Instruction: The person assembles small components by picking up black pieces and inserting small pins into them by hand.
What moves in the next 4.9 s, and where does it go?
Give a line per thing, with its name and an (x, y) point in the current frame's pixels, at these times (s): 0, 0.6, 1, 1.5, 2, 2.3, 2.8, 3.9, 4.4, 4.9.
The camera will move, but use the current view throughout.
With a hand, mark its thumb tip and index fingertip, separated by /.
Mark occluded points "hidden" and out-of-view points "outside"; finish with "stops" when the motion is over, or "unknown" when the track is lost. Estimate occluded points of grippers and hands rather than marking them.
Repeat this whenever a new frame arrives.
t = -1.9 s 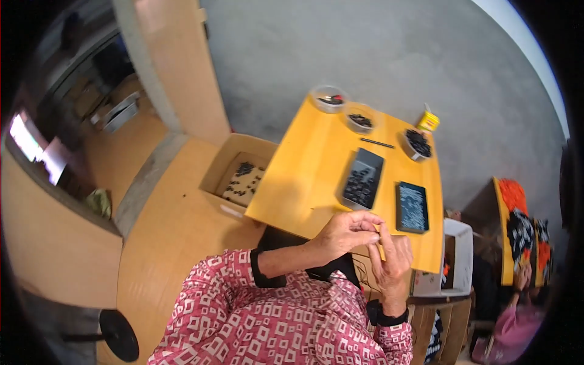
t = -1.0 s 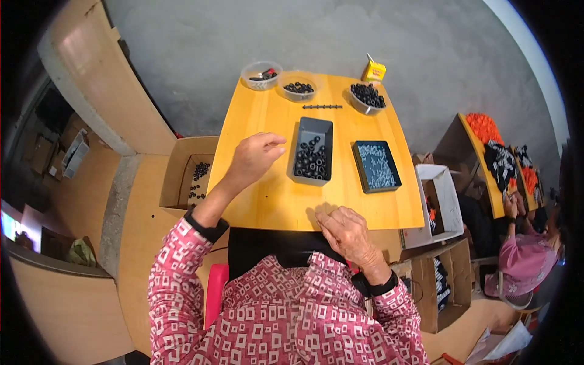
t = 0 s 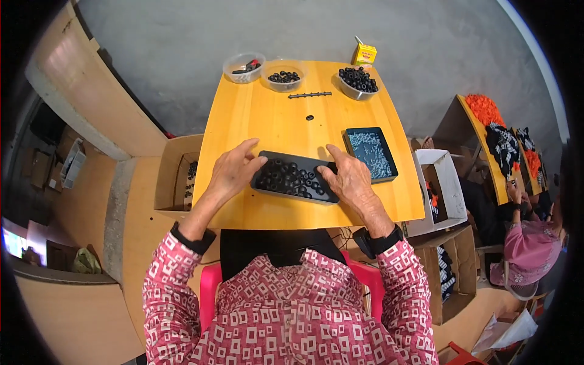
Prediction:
gray rectangular tray of black pieces: (294, 177) (288, 169) (297, 154) (301, 175) (297, 166) (293, 166) stops
left hand: (261, 160)/(254, 143) (290, 193)/(268, 170) (292, 187)/(267, 151) (294, 203)/(276, 167) (284, 188)/(277, 156) (280, 184)/(277, 159) (258, 189)/(267, 177) (274, 194)/(280, 189) (286, 201)/(293, 197) (292, 211)/(297, 203)
right hand: (323, 168)/(332, 152) (318, 186)/(314, 185) (326, 179)/(320, 161) (327, 199)/(322, 181) (315, 193)/(314, 179) (310, 187)/(312, 175) (322, 138)/(317, 130) (281, 203)/(278, 193) (295, 210)/(293, 199) (358, 164)/(358, 157)

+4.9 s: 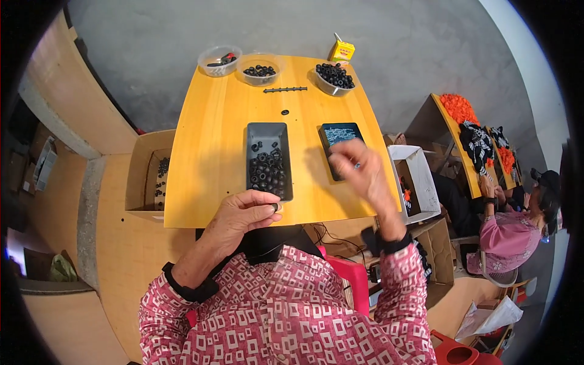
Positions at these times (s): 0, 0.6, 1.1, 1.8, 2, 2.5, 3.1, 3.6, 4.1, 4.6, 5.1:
round black plastic shell: (275, 207) (281, 213) (286, 207) (311, 200) (310, 200) (307, 201) (297, 204) (283, 207) (284, 209) (281, 185) (288, 195)
small black plastic insert: hidden hidden hidden hidden hidden hidden hidden hidden hidden (304, 176) (294, 200)
left hand: (269, 207)/(274, 199) (277, 213)/(281, 205) (283, 207)/(289, 198) (305, 201)/(309, 193) (303, 201)/(307, 194) (301, 201)/(304, 196) (291, 203)/(297, 198) (275, 205)/(284, 201) (275, 207)/(285, 203) (273, 185)/(280, 180) (279, 197)/(286, 187)
right hand: (335, 159)/(334, 153) (337, 146)/(334, 137) (349, 138)/(347, 136) (333, 200)/(332, 195) (327, 206)/(326, 201) (317, 208)/(316, 202) (306, 218)/(300, 204) (293, 143)/(290, 138) (273, 150)/(269, 144) (304, 179)/(302, 174) (298, 206)/(298, 192)

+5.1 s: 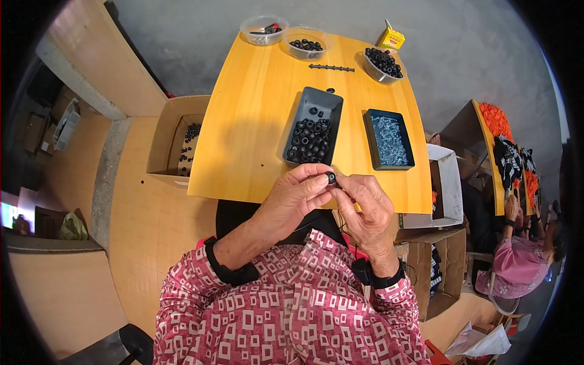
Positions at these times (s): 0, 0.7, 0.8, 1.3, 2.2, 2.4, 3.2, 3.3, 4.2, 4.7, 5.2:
round black plastic shell: (330, 178) (333, 183) (333, 184) (337, 189) (339, 197) (338, 198) (336, 199) (336, 200) (335, 209) (339, 202) (336, 207)
small black plastic insert: (337, 185) (341, 187) (342, 188) (348, 189) (346, 197) (342, 199) hidden hidden hidden hidden (340, 205)
left hand: (320, 179)/(329, 170) (324, 184)/(331, 176) (324, 184)/(331, 177) (327, 187)/(335, 182) (331, 195)/(337, 191) (330, 196)/(335, 191) (330, 200)/(336, 195) (331, 201)/(337, 197) (332, 201)/(338, 202) (333, 202)/(337, 200) (332, 210)/(335, 207)
right hand: (339, 191)/(342, 177) (347, 195)/(347, 184) (346, 196)/(346, 184) (353, 193)/(353, 184) (351, 203)/(348, 191) (348, 204)/(344, 192) (344, 206)/(340, 191) (342, 208)/(340, 192) (332, 216)/(338, 193) (333, 211)/(343, 192) (335, 213)/(344, 197)

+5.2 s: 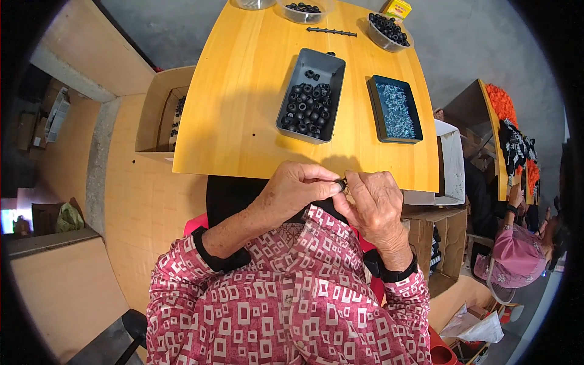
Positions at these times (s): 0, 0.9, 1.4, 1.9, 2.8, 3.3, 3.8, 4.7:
round black plastic shell: (340, 184) (317, 191) (320, 184) (281, 126) hidden hidden hidden hidden
small black plastic insert: (345, 182) (324, 199) (329, 196) (291, 129) hidden hidden hidden hidden
left hand: (336, 188)/(338, 184) (323, 140)/(358, 156) (313, 127)/(355, 140) (268, 134)/(273, 116) outside (303, 313)/(334, 307) (291, 175)/(296, 169) (314, 154)/(325, 136)
right hand: (339, 191)/(350, 173) (313, 187)/(319, 176) (316, 182)/(322, 175) (307, 158)/(303, 128) (315, 195)/(312, 184) (313, 201)/(311, 191) (338, 74)/(336, 66) (345, 82)/(346, 67)

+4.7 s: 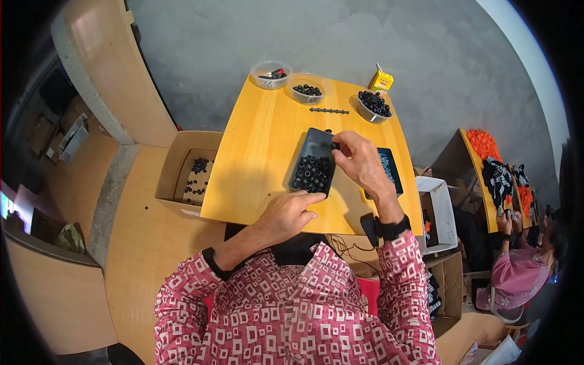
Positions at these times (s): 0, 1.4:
right hand: (336, 153)/(337, 142) (337, 177)/(339, 176)

